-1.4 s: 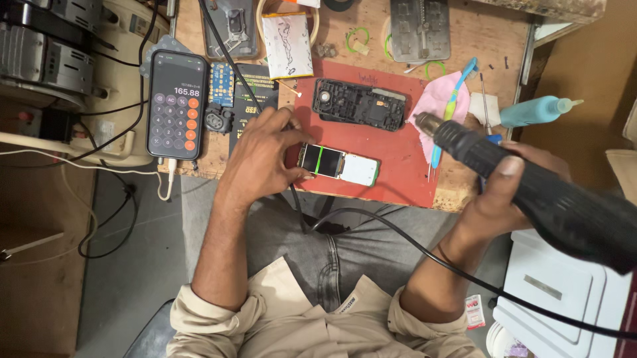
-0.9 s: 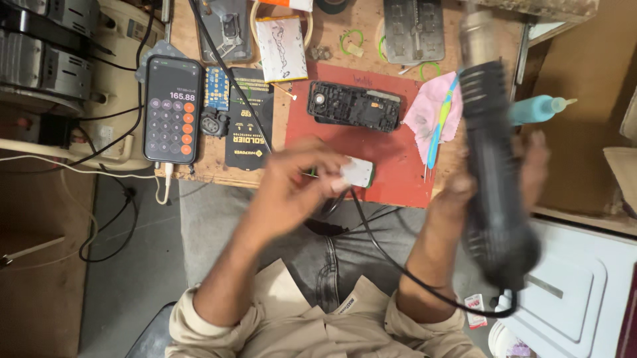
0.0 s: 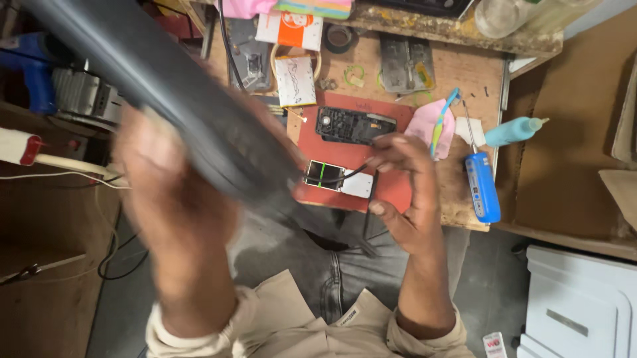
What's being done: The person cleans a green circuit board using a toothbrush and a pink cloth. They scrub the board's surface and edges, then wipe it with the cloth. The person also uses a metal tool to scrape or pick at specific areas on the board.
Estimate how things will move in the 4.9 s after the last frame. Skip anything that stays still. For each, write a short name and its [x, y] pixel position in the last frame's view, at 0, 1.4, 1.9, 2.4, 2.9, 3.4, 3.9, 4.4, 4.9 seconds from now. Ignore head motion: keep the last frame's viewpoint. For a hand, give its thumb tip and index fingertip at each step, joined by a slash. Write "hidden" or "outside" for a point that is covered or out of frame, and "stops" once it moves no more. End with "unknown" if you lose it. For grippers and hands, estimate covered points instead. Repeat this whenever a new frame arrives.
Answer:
white keypad membrane sheet: [357, 185] [357, 185] [357, 185] [357, 185] [357, 185] [357, 185] [357, 185] [347, 186] [338, 194]
left hand: [169, 133]/[204, 107] outside unknown
right hand: [370, 203]/[397, 139] [351, 171]/[348, 125] [350, 166]/[343, 135] [358, 166]/[354, 139] [405, 154]/[408, 135] [377, 174]/[380, 166] [370, 186]/[366, 173] [362, 182]/[367, 178] [355, 210]/[359, 202]

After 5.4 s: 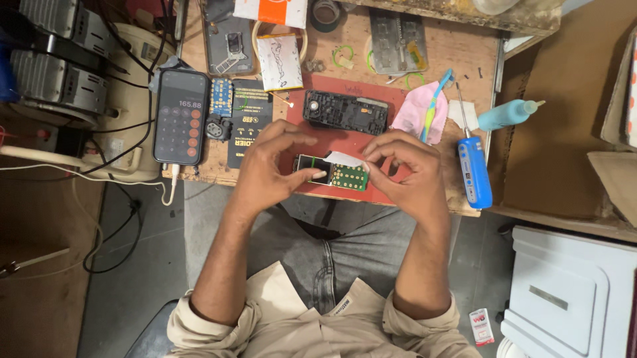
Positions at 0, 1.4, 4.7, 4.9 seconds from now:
left hand: [319, 178]/[313, 141] [320, 163]/[319, 159] outside [343, 65]/[329, 58]
right hand: [367, 166]/[371, 160] [347, 172]/[349, 155] [410, 135]/[418, 121] [414, 134]/[422, 124]

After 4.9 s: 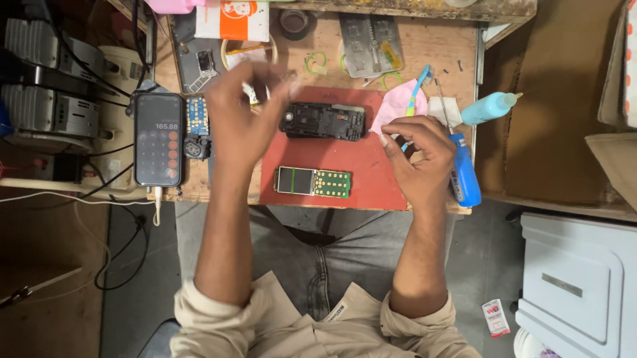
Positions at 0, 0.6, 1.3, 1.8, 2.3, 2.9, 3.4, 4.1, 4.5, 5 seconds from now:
green circuit board with screen: [313, 182] [314, 183] [286, 175] [261, 174] [254, 180] [259, 179] [257, 179] [254, 179] [255, 177] [247, 173]
blue and green toothbrush: [412, 104] [412, 104] [412, 104] [412, 110] [433, 97] [312, 166] [306, 195] [314, 186] [321, 178] [350, 146]
left hand: [295, 78]/[282, 74] [293, 204]/[294, 164] [289, 192]/[278, 155] [232, 177]/[261, 140] [215, 178]/[258, 145] [226, 185]/[257, 143] [226, 188]/[254, 145] [223, 193]/[242, 149] [224, 189]/[245, 147] [211, 171]/[246, 137]
right hand: [380, 137]/[386, 126] [369, 143]/[371, 134] [421, 125]/[425, 115] [411, 133]/[428, 103] [429, 115]/[432, 111] [335, 180]/[325, 163] [324, 196]/[314, 177] [335, 189]/[324, 173] [341, 186]/[330, 168] [357, 158]/[360, 141]

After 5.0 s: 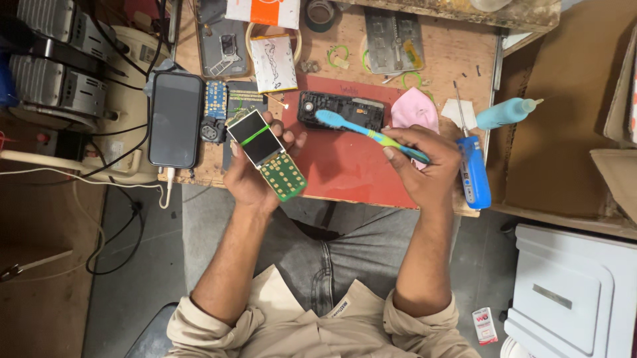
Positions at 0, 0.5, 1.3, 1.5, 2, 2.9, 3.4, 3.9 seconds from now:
green circuit board with screen: [267, 154] [267, 157] [263, 157] [263, 157] [265, 159] [290, 153] [292, 152] [286, 153]
blue and green toothbrush: [374, 135] [333, 164] [342, 171] [330, 180] [328, 167] [315, 162] [328, 166] [406, 117]
left hand: [233, 148]/[269, 117] [218, 132]/[271, 117] [214, 137]/[263, 112] [214, 139]/[263, 114] [215, 140]/[266, 123] [261, 140]/[291, 118] [306, 153]/[289, 113] [275, 165]/[274, 114]
right hand: [382, 147]/[387, 130] [350, 172]/[343, 158] [355, 178]/[348, 164] [350, 183]/[341, 169] [344, 174]/[336, 158] [323, 167]/[322, 155] [336, 167]/[340, 154] [405, 141]/[398, 131]

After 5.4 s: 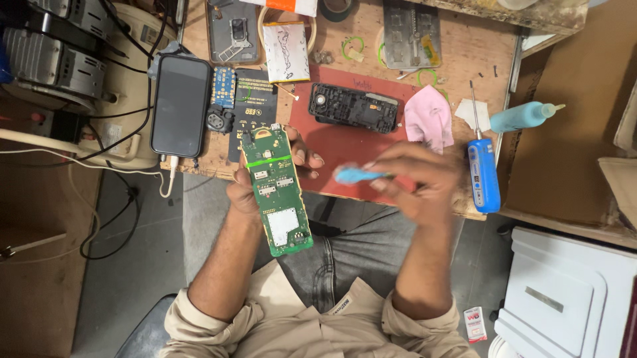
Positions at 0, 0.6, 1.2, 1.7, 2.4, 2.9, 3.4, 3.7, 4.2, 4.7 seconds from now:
green circuit board with screen: [276, 191] [307, 165] [286, 157] [293, 165] [294, 165] [293, 167] stops
blue and green toothbrush: [376, 176] [452, 128] hidden hidden [452, 169] stops
thin metal tweezers: [430, 172] [430, 172] [433, 128] [436, 135] [331, 187] [330, 188] [330, 190] [331, 190] [332, 192] [332, 197]
left hand: [233, 176]/[295, 132] [291, 154]/[312, 122] [260, 124]/[305, 108] [264, 128]/[315, 110] [265, 134]/[309, 111] [262, 137]/[308, 112] [266, 136]/[312, 116] [267, 138]/[313, 118] [270, 140]/[314, 118] [273, 138]/[314, 120]
right hand: [378, 177]/[379, 160] [438, 143]/[445, 128] [416, 157]/[422, 142] [420, 140]/[424, 133] [326, 189]/[319, 181] [323, 191]/[317, 185] [323, 192]/[317, 185] [323, 193]/[317, 187] [323, 197]/[318, 189] [323, 199]/[317, 191]

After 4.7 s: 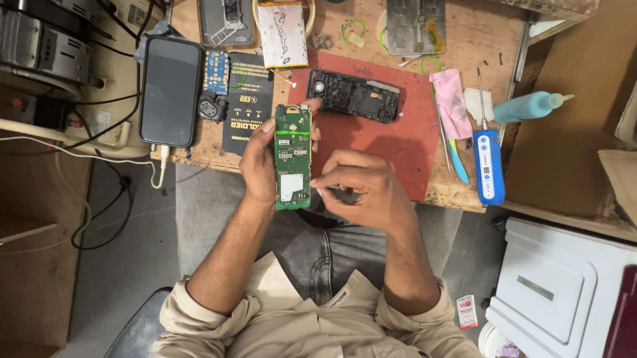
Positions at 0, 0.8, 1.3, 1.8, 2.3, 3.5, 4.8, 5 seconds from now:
thin metal tweezers: [331, 186] [336, 166] [332, 179] [332, 181] [336, 186] [329, 188] [330, 189] [349, 180]
left hand: [268, 122]/[311, 104] [264, 119]/[307, 95] [257, 121]/[304, 98] [259, 126]/[304, 102] [256, 123]/[304, 99] [255, 124]/[297, 96] [254, 125]/[294, 98] [254, 126]/[291, 95]
right hand: [320, 188]/[315, 180] [335, 166]/[333, 157] [327, 181]/[327, 176] [327, 182]/[324, 177] [332, 185]/[330, 181] [325, 190]/[321, 185] [330, 191]/[325, 186] [346, 184]/[341, 176]

